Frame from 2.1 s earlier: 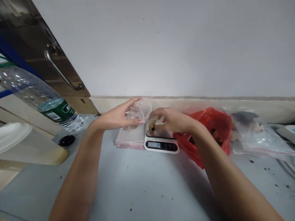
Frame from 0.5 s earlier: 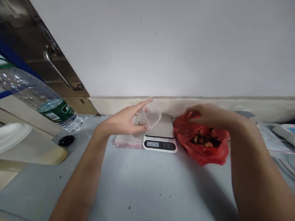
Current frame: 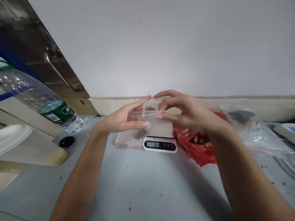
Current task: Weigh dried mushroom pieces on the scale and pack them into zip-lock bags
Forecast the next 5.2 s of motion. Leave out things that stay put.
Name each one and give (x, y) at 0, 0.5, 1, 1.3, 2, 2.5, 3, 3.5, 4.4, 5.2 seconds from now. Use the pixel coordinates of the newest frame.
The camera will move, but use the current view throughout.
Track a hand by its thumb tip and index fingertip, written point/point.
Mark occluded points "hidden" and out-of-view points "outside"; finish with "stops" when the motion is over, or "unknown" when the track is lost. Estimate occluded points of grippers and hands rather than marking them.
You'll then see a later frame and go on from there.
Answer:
clear zip-lock bag: (150, 118) (151, 118) (152, 120) (157, 125) (165, 117) (277, 114) (258, 125) (249, 125) (270, 129) (270, 129)
red plastic bag of dried mushrooms: (201, 139) (201, 139) (201, 139) (201, 139) (201, 139) (201, 139) (203, 130) (211, 135) (213, 137) (213, 129)
portion of dried mushroom pieces: (147, 126) (150, 132) (149, 132) (156, 133) (160, 126) (219, 117) (261, 110) (255, 109) (249, 115) (249, 115)
left hand: (150, 127)/(154, 97) (151, 115)/(144, 104) (148, 104)/(145, 111) (155, 109)/(155, 119) (155, 100)/(157, 108) (269, 97)/(269, 105) (219, 163)/(217, 141) (202, 131)/(198, 129) (179, 116)/(187, 120) (184, 130)/(191, 129)
right hand: (154, 118)/(160, 118) (156, 105)/(172, 107) (160, 112)/(167, 105) (149, 113)/(160, 120) (178, 105)/(196, 112) (245, 111)/(224, 114) (237, 134)/(228, 117) (234, 128)/(227, 115) unknown

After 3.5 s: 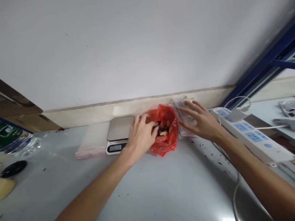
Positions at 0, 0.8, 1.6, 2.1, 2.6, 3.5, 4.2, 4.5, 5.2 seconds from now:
red plastic bag of dried mushrooms: (161, 130) (152, 133) (152, 126) (152, 125) (152, 128) (153, 129) (152, 131) (146, 133) (139, 133)
portion of dried mushroom pieces: (188, 103) (182, 108) stops
left hand: (155, 127)/(154, 126) (129, 119)/(138, 121) (137, 130)/(142, 129) (136, 133)/(145, 125) (137, 132)/(144, 122) (136, 135)/(143, 127) (134, 135)/(142, 127) (134, 136)/(141, 129) (106, 142)/(113, 130)

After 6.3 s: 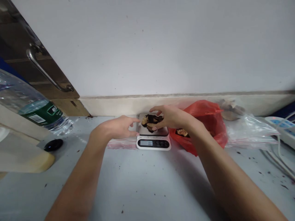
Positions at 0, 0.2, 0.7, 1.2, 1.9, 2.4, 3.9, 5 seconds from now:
clear zip-lock bag: (123, 139) (123, 139) (123, 134) (128, 124) (140, 115) (144, 118) (132, 128) (122, 117)
portion of dried mushroom pieces: (151, 122) (152, 124) (152, 124) (152, 124) (152, 124) (152, 124) (155, 118) (120, 127)
left hand: (139, 134)/(140, 124) (133, 135)/(132, 127) (117, 138)/(121, 139) (127, 118)/(125, 117) (139, 111)/(137, 100) (151, 130)/(147, 101) (137, 137)/(138, 121) (134, 117)/(127, 98)
right hand: (153, 129)/(148, 114) (158, 120)/(155, 114) (158, 110)/(167, 117) unknown

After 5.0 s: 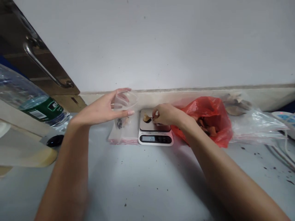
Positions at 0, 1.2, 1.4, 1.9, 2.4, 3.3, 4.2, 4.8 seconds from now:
clear zip-lock bag: (124, 112) (127, 123) (121, 118) (140, 111) (161, 117) (162, 117) outside (251, 109)
portion of dried mushroom pieces: (122, 122) (129, 122) (125, 118) (142, 126) (159, 127) (156, 126) (237, 72) (244, 94)
left hand: (135, 112)/(128, 92) (131, 128)/(135, 123) (128, 124)/(133, 111) (140, 98)/(143, 99) (149, 100)/(143, 108) (140, 101)/(138, 109) (227, 104)/(227, 110) (211, 134)/(209, 130)
right hand: (159, 123)/(152, 119) (143, 120)/(137, 120) (144, 113)/(133, 111) (151, 102)/(162, 105) (167, 104)/(176, 101) (172, 101)/(177, 105) (288, 62)/(259, 56) (225, 119)/(222, 100)

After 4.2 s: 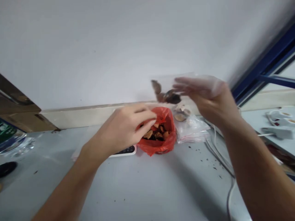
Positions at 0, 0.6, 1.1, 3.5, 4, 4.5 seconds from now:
clear zip-lock bag: (182, 90) (186, 118) (182, 123) stops
portion of dried mushroom pieces: (166, 95) (185, 106) (181, 111) stops
left hand: (151, 121)/(155, 124) (159, 141)/(160, 138) (151, 136)/(151, 139) (139, 149)/(134, 155) (139, 151)/(138, 155) (137, 153)/(137, 155)
right hand: (182, 91)/(171, 86) (175, 127)/(174, 111) (166, 123)/(163, 124) (153, 137)/(157, 136) (156, 141)/(152, 137) unknown

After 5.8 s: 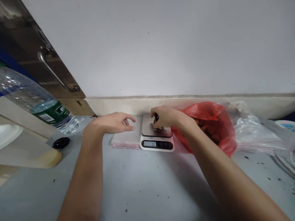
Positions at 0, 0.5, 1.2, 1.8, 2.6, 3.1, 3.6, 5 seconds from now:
clear zip-lock bag: (127, 135) (127, 135) (131, 134) (140, 123) (137, 118) (141, 126) (146, 128) (140, 128)
portion of dried mushroom pieces: (157, 122) (160, 124) (160, 124) (160, 124) (158, 125) (156, 121) (155, 115) (126, 137)
left hand: (136, 128)/(133, 122) (136, 134)/(134, 128) (132, 149)/(134, 136) (138, 119)/(134, 112) (144, 128)/(144, 109) (145, 138)/(145, 121) (157, 137)/(154, 118) (149, 136)/(148, 121)
right hand: (158, 128)/(150, 119) (161, 116)/(159, 114) (194, 124)/(188, 121) (154, 114)/(144, 113) (156, 119)/(155, 111) (161, 130)/(154, 128) (153, 123)/(144, 116) (156, 120)/(151, 113)

